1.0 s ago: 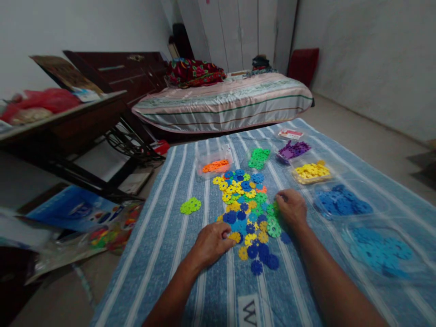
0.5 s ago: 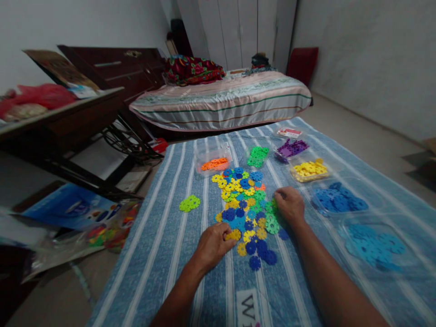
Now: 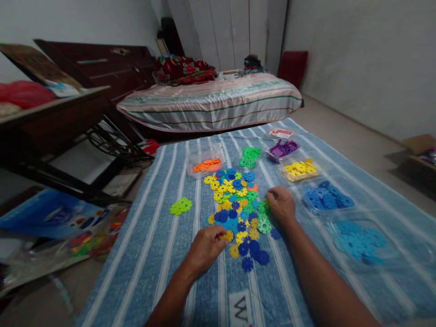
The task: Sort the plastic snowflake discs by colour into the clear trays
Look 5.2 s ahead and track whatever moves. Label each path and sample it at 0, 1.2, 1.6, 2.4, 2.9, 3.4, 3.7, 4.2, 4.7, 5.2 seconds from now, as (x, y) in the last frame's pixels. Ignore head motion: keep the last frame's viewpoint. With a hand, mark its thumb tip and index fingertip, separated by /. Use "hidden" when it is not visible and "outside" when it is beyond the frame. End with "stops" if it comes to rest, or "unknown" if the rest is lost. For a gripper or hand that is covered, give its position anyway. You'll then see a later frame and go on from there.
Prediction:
golden yellow snowflake disc: (228, 236) hidden (229, 234) (281, 168) hidden hidden hidden hidden hidden hidden
yellow snowflake disc: (241, 237) (241, 237) (241, 237) (241, 237) (241, 237) (241, 237) (244, 238) (243, 234) (286, 171) hidden
left hand: (227, 240)/(226, 243) (232, 220)/(230, 224) (228, 239)/(227, 238) (277, 172)/(275, 174) (246, 220)/(247, 226) (243, 242)/(240, 241) (243, 244)/(240, 241) (243, 232)/(237, 233) (286, 171)/(282, 169) (248, 201)/(246, 201)

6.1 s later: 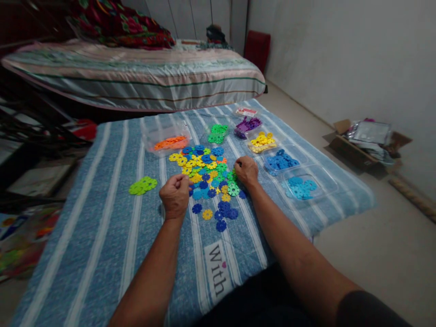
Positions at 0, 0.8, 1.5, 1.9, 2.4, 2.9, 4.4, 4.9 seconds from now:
left hand: (188, 178)/(188, 178) (184, 180)/(184, 180) (177, 185)/(180, 184) (185, 187)/(187, 183) (194, 189)/(198, 186) (197, 190)/(201, 184) (193, 188)/(194, 180) (189, 183)/(189, 180)
right hand: (238, 164)/(235, 165) (238, 164)/(236, 165) (235, 169)/(234, 172) (233, 171)/(233, 174) (232, 172)/(232, 175) (232, 172)/(232, 175) (208, 186)/(206, 183) (214, 171)/(219, 173)

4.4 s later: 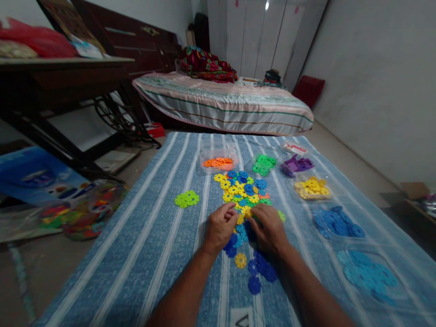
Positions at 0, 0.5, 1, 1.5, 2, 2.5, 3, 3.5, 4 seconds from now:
left hand: (235, 215)/(237, 206) (235, 210)/(233, 206) (229, 209)/(230, 207) (239, 219)/(234, 218) (238, 216)/(233, 219) (241, 216)/(237, 213) (239, 214)/(237, 213) (241, 217)/(238, 212) (233, 215)/(234, 211)
right hand: (251, 219)/(248, 214) (263, 206)/(266, 209) (280, 195)/(280, 196) (277, 197)/(276, 197) (278, 195)/(276, 194) (278, 195)/(276, 194) (278, 196)/(276, 195) (278, 195)/(276, 195) (276, 200)/(274, 199)

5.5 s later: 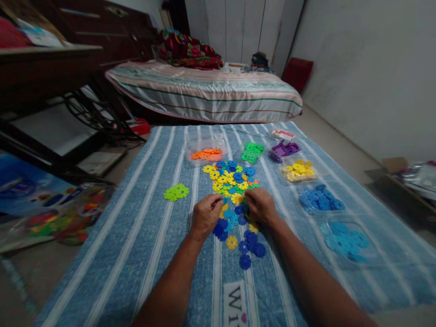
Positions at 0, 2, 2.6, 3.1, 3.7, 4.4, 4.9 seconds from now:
clear tray of blue discs: (320, 200) (320, 200) (320, 200) (309, 190) stops

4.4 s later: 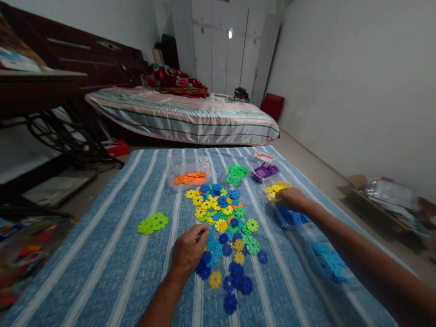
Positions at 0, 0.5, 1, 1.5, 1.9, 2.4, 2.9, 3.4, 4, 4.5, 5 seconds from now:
clear tray of light blue discs: (330, 261) (330, 261) (330, 261) (319, 253) (304, 248) (303, 256) stops
left hand: (206, 233)/(208, 234) (206, 233)/(208, 233) (207, 232)/(209, 232) (207, 231)/(208, 230) (207, 232)/(208, 231) (206, 232)/(208, 231) (206, 232)/(207, 232) (206, 233)/(207, 232) (207, 233)/(208, 233) (206, 232)/(208, 232) (214, 217)/(215, 206)
right hand: (279, 201)/(279, 202) (277, 201)/(276, 202) (310, 257)/(319, 257) (315, 276)/(316, 278) (293, 268)/(296, 271) (252, 282)/(256, 280) (237, 222)/(234, 220) (246, 216)/(246, 214) (245, 218)/(245, 217) stops

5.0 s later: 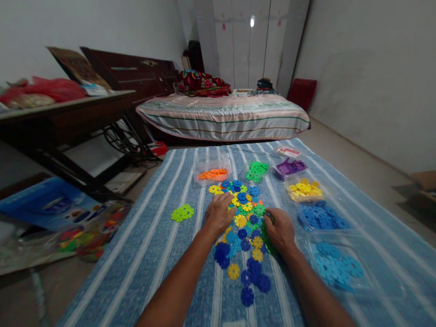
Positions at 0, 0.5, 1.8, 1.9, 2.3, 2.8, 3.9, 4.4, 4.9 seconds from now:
clear tray of yellow discs: (305, 190) (305, 190) (305, 190) (305, 190) (305, 190) (305, 190) (299, 187) (292, 182) (289, 180)
clear tray of purple discs: (290, 168) (290, 168) (290, 168) (290, 168) (290, 168) (288, 161) stops
left hand: (233, 210)/(234, 200) (236, 231)/(245, 223) (248, 214)/(246, 211) (249, 214)/(247, 211) (271, 188)/(271, 183) (289, 173)/(289, 176) (279, 180)/(279, 181) (280, 183)/(279, 191) unknown

